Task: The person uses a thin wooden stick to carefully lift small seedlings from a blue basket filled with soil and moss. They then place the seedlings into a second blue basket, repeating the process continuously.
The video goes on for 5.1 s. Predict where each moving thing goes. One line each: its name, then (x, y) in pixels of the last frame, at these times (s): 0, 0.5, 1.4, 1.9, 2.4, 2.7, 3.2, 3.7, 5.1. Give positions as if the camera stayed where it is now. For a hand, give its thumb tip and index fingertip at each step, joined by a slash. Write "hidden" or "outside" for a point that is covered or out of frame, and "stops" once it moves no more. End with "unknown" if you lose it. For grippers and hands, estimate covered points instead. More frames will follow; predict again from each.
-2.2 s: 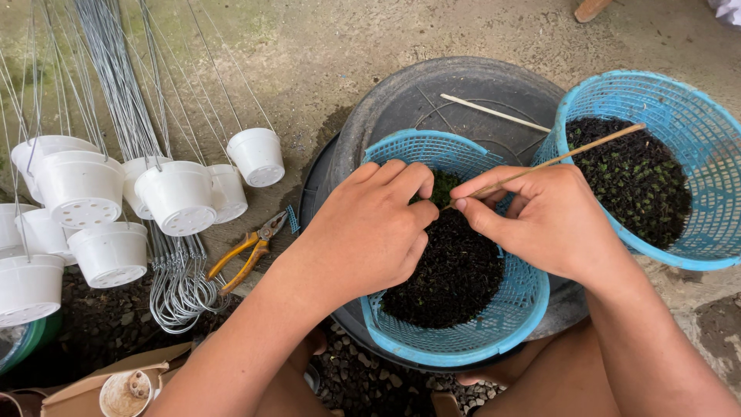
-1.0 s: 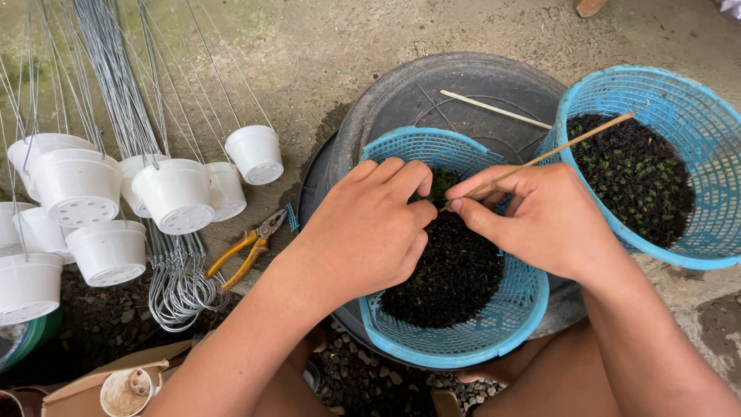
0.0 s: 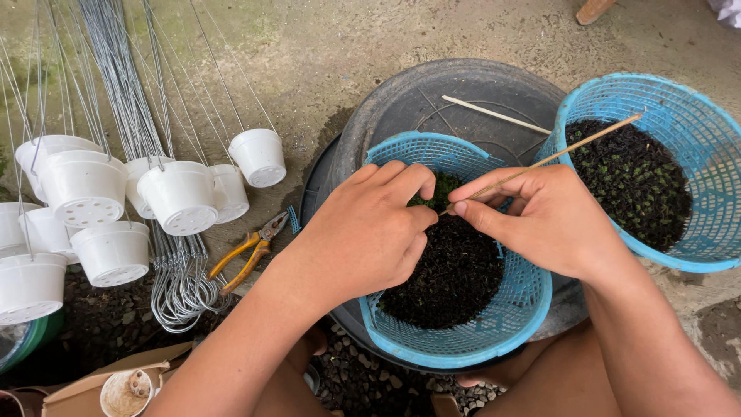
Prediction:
thin brown wooden stick: (542, 161) (548, 153) outside (734, 90) (719, 98) (713, 102) (722, 100) stops
tiny green seedling: hidden hidden (628, 117) (592, 148) hidden hidden hidden hidden hidden
left hand: (420, 242)/(427, 233) (419, 235)/(432, 221) (448, 184)/(484, 166) (576, 147)/(595, 138) (569, 156)/(585, 154) (561, 164)/(578, 159) (560, 165)/(569, 155) (561, 165)/(567, 165) (560, 168)/(569, 166)
right hand: (467, 213)/(459, 200) (469, 203)/(461, 194) (694, 117)/(685, 106) (638, 138)/(621, 136) (616, 151)/(606, 147) (615, 154)/(605, 149) (621, 155)/(617, 148) (608, 158)/(609, 155) (613, 157)/(613, 149)

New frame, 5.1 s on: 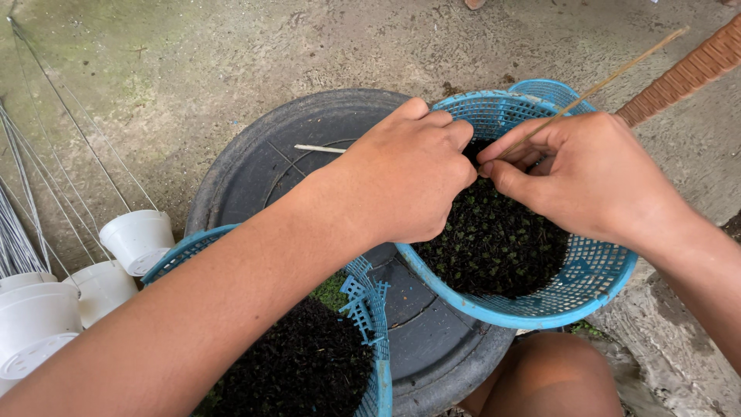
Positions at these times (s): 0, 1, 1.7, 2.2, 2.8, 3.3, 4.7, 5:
thin brown wooden stick: (581, 98) (680, 93) outside outside (580, 321) (472, 302) (409, 296) (411, 294)
blue basket with broken rim, soil and moss: (281, 341) (281, 341) (281, 341) (281, 341) (317, 281) (364, 381) stops
left hand: (439, 198)/(452, 191) (438, 180)/(433, 152) outside outside/(56, 414) (235, 213)/(254, 181) (252, 290)/(274, 251) (282, 413)/(262, 385) (280, 411)/(264, 383)
right hand: (491, 174)/(493, 163) (568, 128)/(563, 112) (668, 399)/(647, 376) outside (461, 359)/(447, 330) (414, 350)/(397, 330) (362, 324)/(343, 310) (363, 322)/(347, 308)

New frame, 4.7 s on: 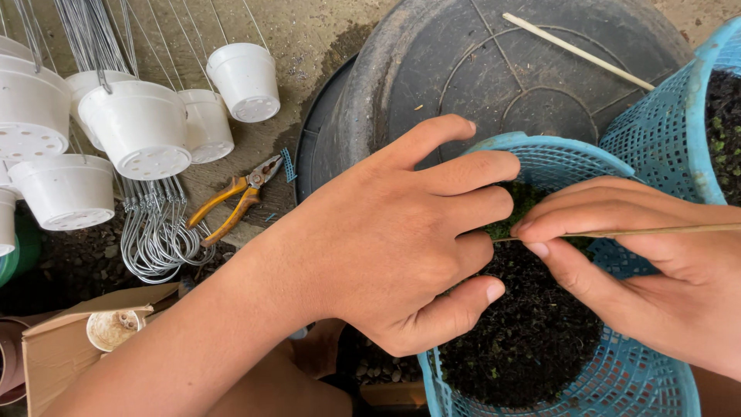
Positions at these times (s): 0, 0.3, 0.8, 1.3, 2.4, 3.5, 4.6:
thin brown wooden stick: (637, 232) (637, 230) (639, 228) (640, 227) (644, 220) (647, 204) outside
left hand: (493, 303)/(442, 269) (491, 301)/(444, 267) (495, 300)/(448, 267) (495, 300)/(448, 267) (497, 306)/(453, 276) (492, 306)/(458, 273) (530, 329)/(544, 290)
right hand: (537, 244)/(525, 223) (537, 243)/(527, 222) (538, 244)/(533, 224) (542, 246)/(533, 225) (547, 254)/(544, 233) (534, 248)/(530, 224) (605, 218)/(592, 200)

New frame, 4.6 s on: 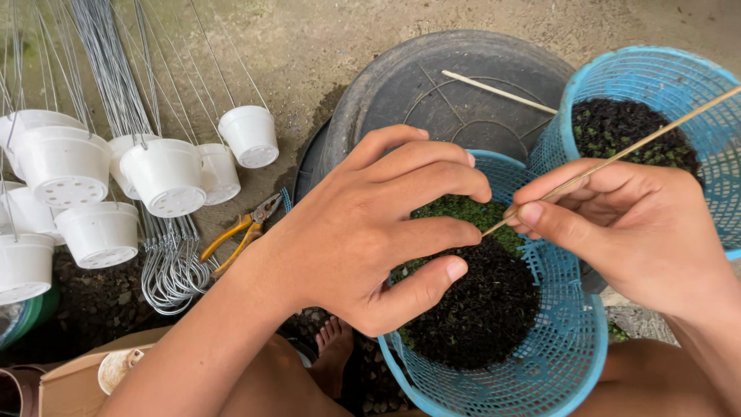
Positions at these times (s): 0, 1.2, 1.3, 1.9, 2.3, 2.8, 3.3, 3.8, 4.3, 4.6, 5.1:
thin brown wooden stick: (616, 158) (565, 191) (562, 193) (564, 181) (563, 170) (566, 166) (572, 159) (570, 164) (586, 165) (576, 192) (571, 193)
left hand: (454, 275)/(465, 249) (434, 260)/(423, 249) (431, 261)/(418, 251) (431, 267)/(422, 256) (433, 268)/(422, 257) (433, 263)/(426, 252) (433, 262)/(430, 248) (432, 265)/(422, 254) (435, 264)/(421, 256) (433, 262)/(422, 253) (433, 265)/(427, 255)
right hand: (534, 212)/(523, 199) (483, 241)/(475, 220) (485, 238)/(478, 218) (484, 238)/(481, 220) (486, 237)/(479, 220) (491, 229)/(483, 216) (495, 221)/(486, 213) (489, 232)/(479, 219) (506, 230)/(506, 212) (496, 243)/(489, 222) (486, 247)/(484, 225)

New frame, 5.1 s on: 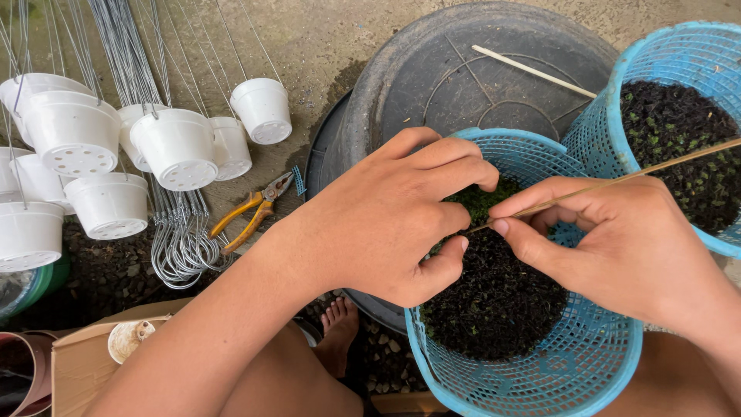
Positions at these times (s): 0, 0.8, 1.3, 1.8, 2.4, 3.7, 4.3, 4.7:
thin brown wooden stick: (608, 183) (606, 189) (612, 181) (612, 167) (613, 167) (603, 162) (612, 156) (614, 157)
right hand: (509, 236)/(508, 213) (515, 231)/(510, 206) (511, 228)/(509, 209) (512, 222)/(503, 208) (512, 221)/(504, 206) (507, 215)/(501, 205) (520, 212)/(506, 199) (518, 211)/(508, 200)

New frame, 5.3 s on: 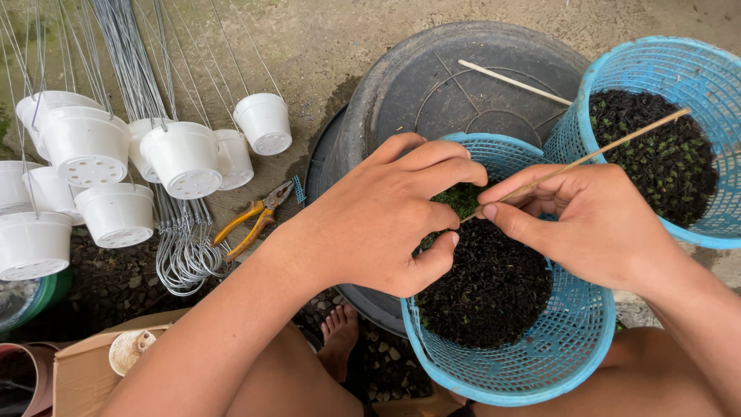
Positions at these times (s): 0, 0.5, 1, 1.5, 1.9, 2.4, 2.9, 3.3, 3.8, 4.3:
thin brown wooden stick: (575, 162) (585, 155) (592, 149) (603, 146) (602, 166) (581, 173) (577, 169) (577, 168) (614, 153) (662, 153)
left hand: (447, 249)/(444, 236) (448, 246)/(454, 231) (452, 244)/(458, 226) (451, 242)/(462, 221) (450, 254)/(445, 247) (452, 266)/(447, 259) (452, 269)/(444, 261) (451, 267)/(444, 257) (456, 255)/(467, 244) (479, 254)/(498, 235)
right hand: (497, 213)/(491, 206) (506, 207)/(499, 200) (516, 199)/(504, 193) (522, 193)/(510, 186) (518, 230)/(509, 218) (507, 235)/(498, 224) (506, 232)/(494, 223) (507, 224)/(495, 218) (527, 207)/(515, 198) (565, 198)/(553, 189)

